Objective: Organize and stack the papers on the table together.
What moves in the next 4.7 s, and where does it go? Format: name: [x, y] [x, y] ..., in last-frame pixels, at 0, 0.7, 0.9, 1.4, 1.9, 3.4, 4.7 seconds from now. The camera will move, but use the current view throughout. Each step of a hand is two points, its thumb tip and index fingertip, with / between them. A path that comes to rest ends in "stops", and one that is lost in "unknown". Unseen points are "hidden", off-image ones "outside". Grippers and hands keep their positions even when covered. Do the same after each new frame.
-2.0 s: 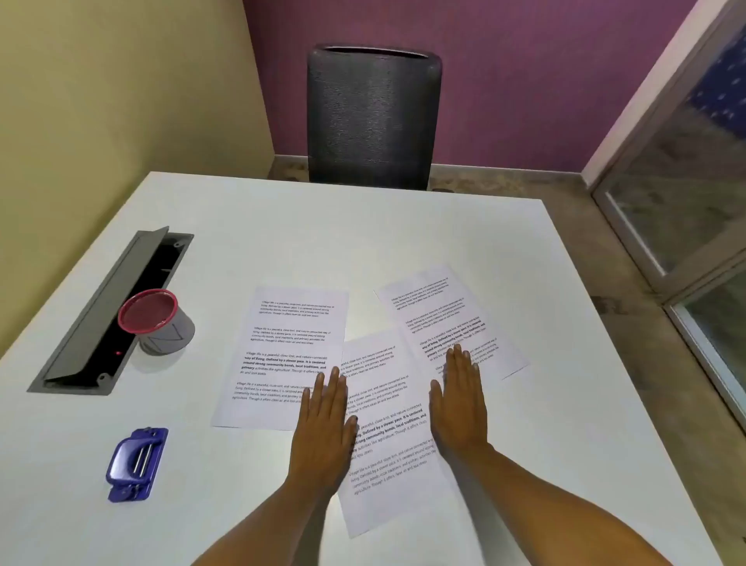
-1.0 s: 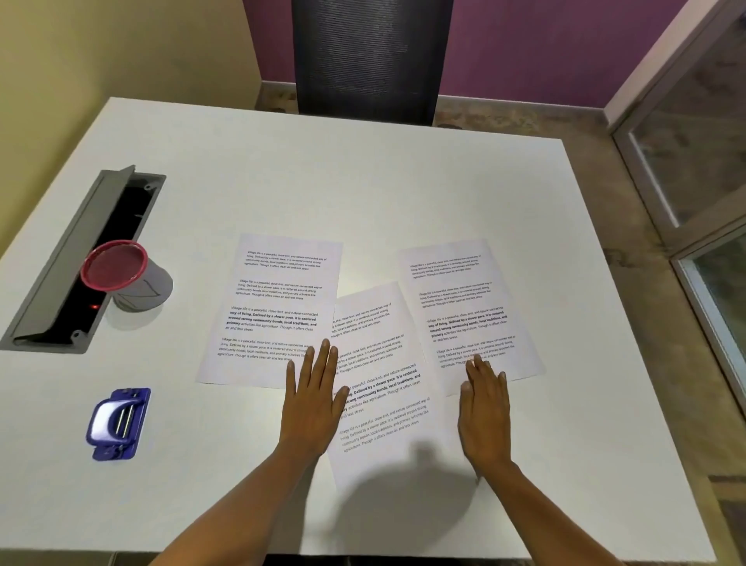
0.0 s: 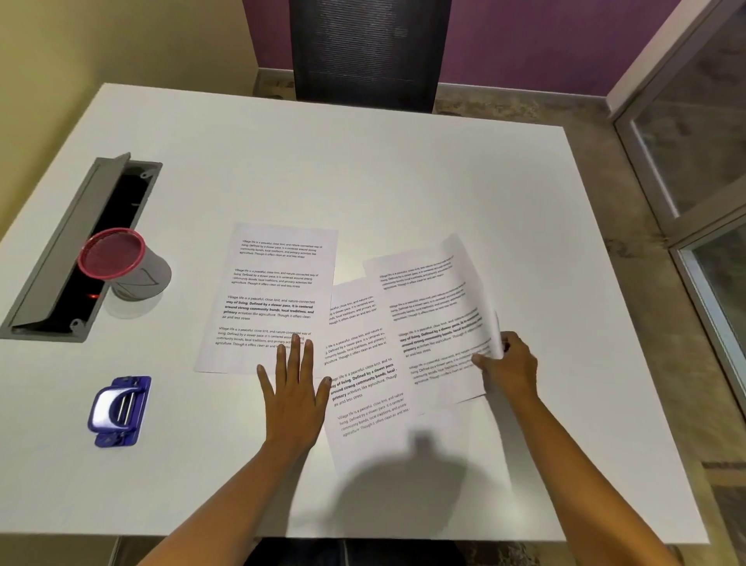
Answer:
printed white paper sheet: [434, 323] [375, 358] [377, 362] [414, 350] [379, 302] [308, 319] [332, 322]
printed white paper sheet: [371, 376] [371, 376] [382, 378] [415, 361] [378, 309] hidden hidden
printed white paper sheet: [272, 296] [272, 296] [272, 296] [272, 296] [283, 317] hidden hidden
left hand: [325, 375]/[304, 342] [316, 371]/[306, 342] [315, 372]/[306, 342] [318, 390]/[306, 354] [217, 368]/[235, 355] [269, 368]/[243, 358] [258, 350]/[266, 344]
right hand: [475, 358]/[494, 344] [416, 403]/[449, 382] [421, 403]/[447, 387] [485, 390]/[491, 385] [415, 364]/[427, 358] [334, 375]/[358, 370] [409, 366]/[401, 347]

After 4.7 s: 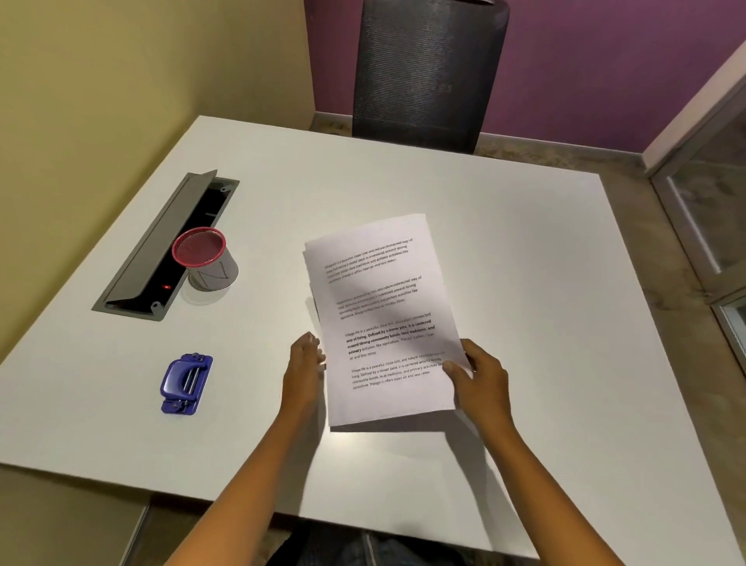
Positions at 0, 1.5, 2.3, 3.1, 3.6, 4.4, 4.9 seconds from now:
printed white paper sheet: [382, 319] [420, 265] [428, 282] [435, 279] [438, 282] [405, 238] [421, 281]
left hand: [315, 337]/[320, 335] [371, 289]/[355, 300] [371, 250]/[367, 249] [377, 253]/[376, 256] [381, 266]/[385, 266] [330, 248]/[330, 239] [329, 274]/[335, 263]
right hand: [449, 365]/[444, 347] [472, 315]/[484, 309] [475, 288]/[488, 275] [485, 287]/[494, 276] [488, 294]/[493, 286] [477, 307]/[480, 294] [509, 296]/[509, 292]

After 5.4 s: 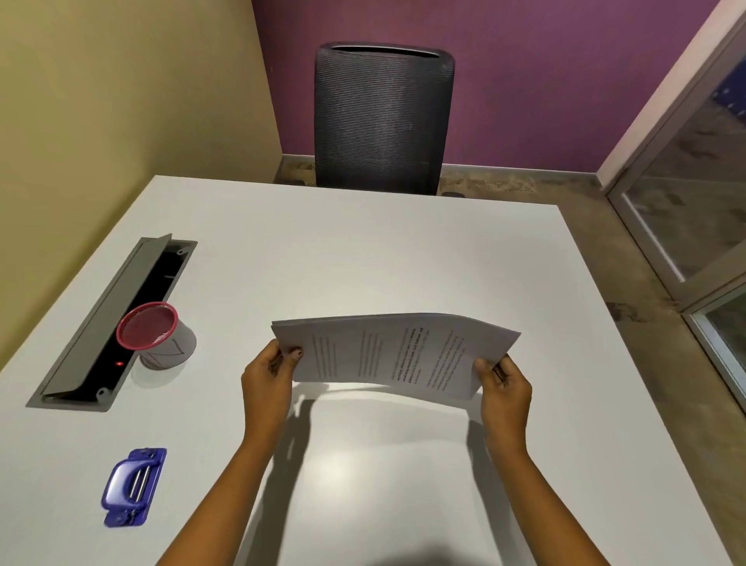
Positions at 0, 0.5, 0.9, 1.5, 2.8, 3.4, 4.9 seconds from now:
printed white paper sheet: [392, 354] [393, 364] [395, 365] [394, 366] [399, 323] [403, 336] [358, 318]
left hand: [295, 350]/[303, 343] [302, 358]/[307, 350] [301, 362]/[305, 358] [304, 362]/[306, 355] [312, 357]/[314, 345] [335, 333]/[338, 325] [310, 363]/[307, 351]
right hand: [478, 362]/[477, 351] [475, 370]/[474, 362] [479, 369]/[477, 364] [479, 368]/[477, 365] [464, 349]/[461, 339] [459, 347]/[457, 340] [431, 385]/[433, 367]

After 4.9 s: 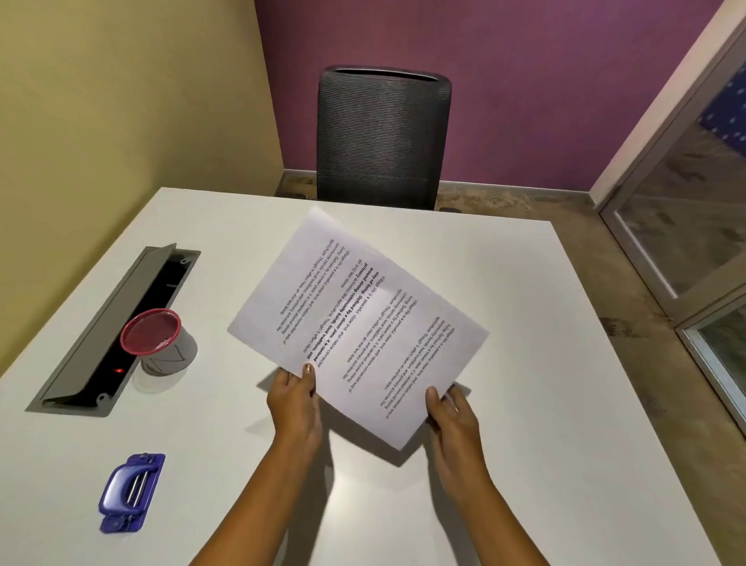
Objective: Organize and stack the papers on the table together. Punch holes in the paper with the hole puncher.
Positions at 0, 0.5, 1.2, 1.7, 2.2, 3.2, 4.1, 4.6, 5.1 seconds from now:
printed white paper sheet: [358, 326] [390, 336] [386, 375] [387, 378] [357, 379] [365, 418] [369, 437] [376, 446] [385, 446]
blue hole puncher: [131, 492] [131, 492] [131, 492] [131, 492] [131, 492] [131, 492] [156, 485] [267, 442] [281, 443]
left hand: [310, 369]/[307, 357] [274, 349]/[272, 331] [303, 365]/[307, 354] [303, 373]/[306, 360] [276, 387]/[277, 374] [234, 487]/[228, 475] [144, 478]/[146, 481] [258, 433]/[260, 437] [270, 429]/[271, 444]
right hand: [428, 391]/[430, 374] [479, 360]/[474, 352] [464, 377]/[467, 362] [468, 382]/[468, 369] [463, 396]/[480, 383] [406, 443]/[404, 422] [414, 452]/[416, 439] [423, 465]/[423, 447] [431, 467]/[430, 451]

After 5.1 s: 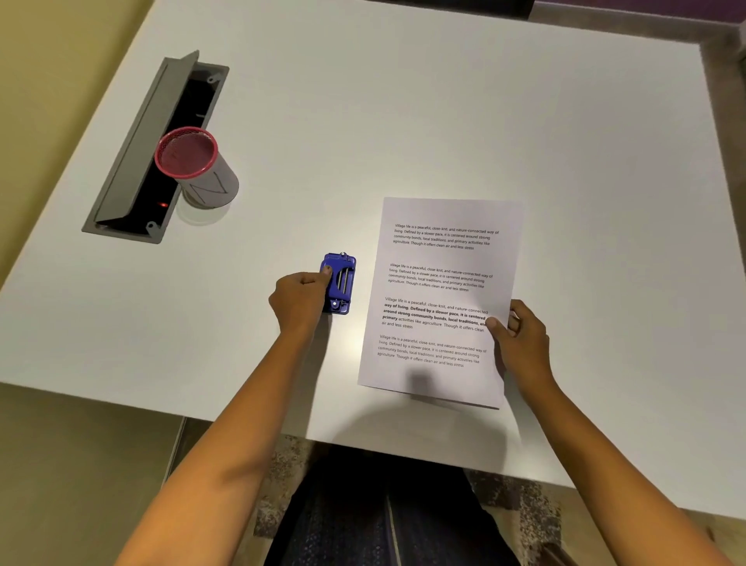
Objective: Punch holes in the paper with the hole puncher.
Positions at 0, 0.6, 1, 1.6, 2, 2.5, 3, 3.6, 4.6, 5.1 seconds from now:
printed white paper sheet: [442, 298] [413, 294] [400, 296] [401, 291] [400, 294] [399, 297] [400, 297] [399, 297] [400, 298] [405, 299]
left hand: [324, 268]/[326, 282] [322, 271]/[321, 276] [321, 271]/[320, 275] [322, 271]/[320, 274] [322, 272]/[321, 275] [325, 275]/[322, 276] [322, 278]/[302, 283] [318, 281]/[302, 281] [317, 279]/[313, 282] [319, 276]/[325, 278]
right hand: [491, 322]/[491, 307] [463, 313]/[464, 298] [450, 314]/[453, 300] [450, 312]/[452, 298] [452, 315]/[452, 302] [450, 312]/[450, 299] [450, 313]/[449, 298] [449, 313]/[446, 303] [449, 313]/[447, 302] [458, 312]/[456, 300]

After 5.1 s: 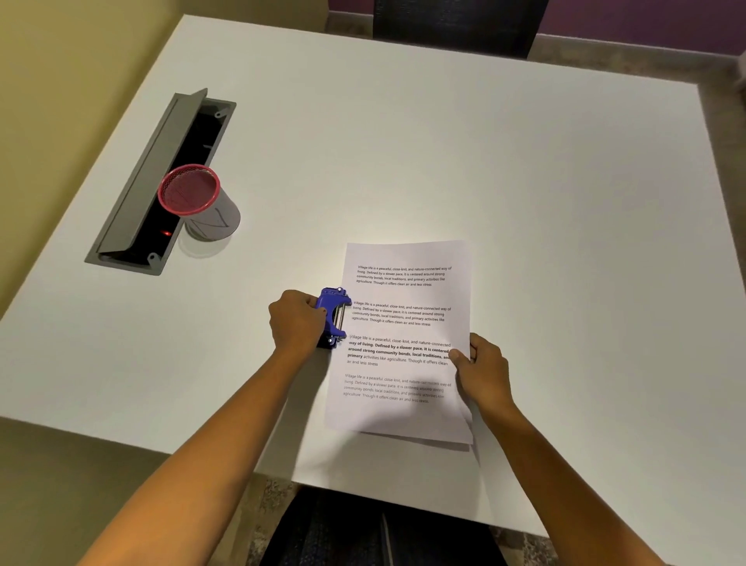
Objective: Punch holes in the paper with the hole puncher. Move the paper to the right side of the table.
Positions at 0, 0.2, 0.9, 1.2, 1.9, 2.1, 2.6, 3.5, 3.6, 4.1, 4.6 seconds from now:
printed white paper sheet: [402, 336] [422, 336] [470, 315] [471, 315] [473, 320] [475, 321] [459, 329] [500, 329] [523, 319] [619, 235] [634, 207]
left hand: [315, 313]/[321, 314] [314, 314]/[320, 315] [380, 311]/[389, 335] [392, 319]/[384, 330] [379, 310]/[378, 326] [385, 298]/[379, 301] [370, 262]/[367, 267] [408, 327]/[406, 332] [430, 317]/[426, 320] [532, 234]/[534, 240] [564, 200]/[559, 209]
right hand: [455, 351]/[454, 338] [472, 352]/[473, 341] [523, 354]/[522, 333] [529, 351]/[527, 329] [531, 357]/[531, 338] [532, 357]/[533, 339] [524, 363]/[523, 345] [576, 362]/[573, 354] [595, 354]/[590, 347] [701, 258]/[699, 254] [694, 224]/[696, 223]

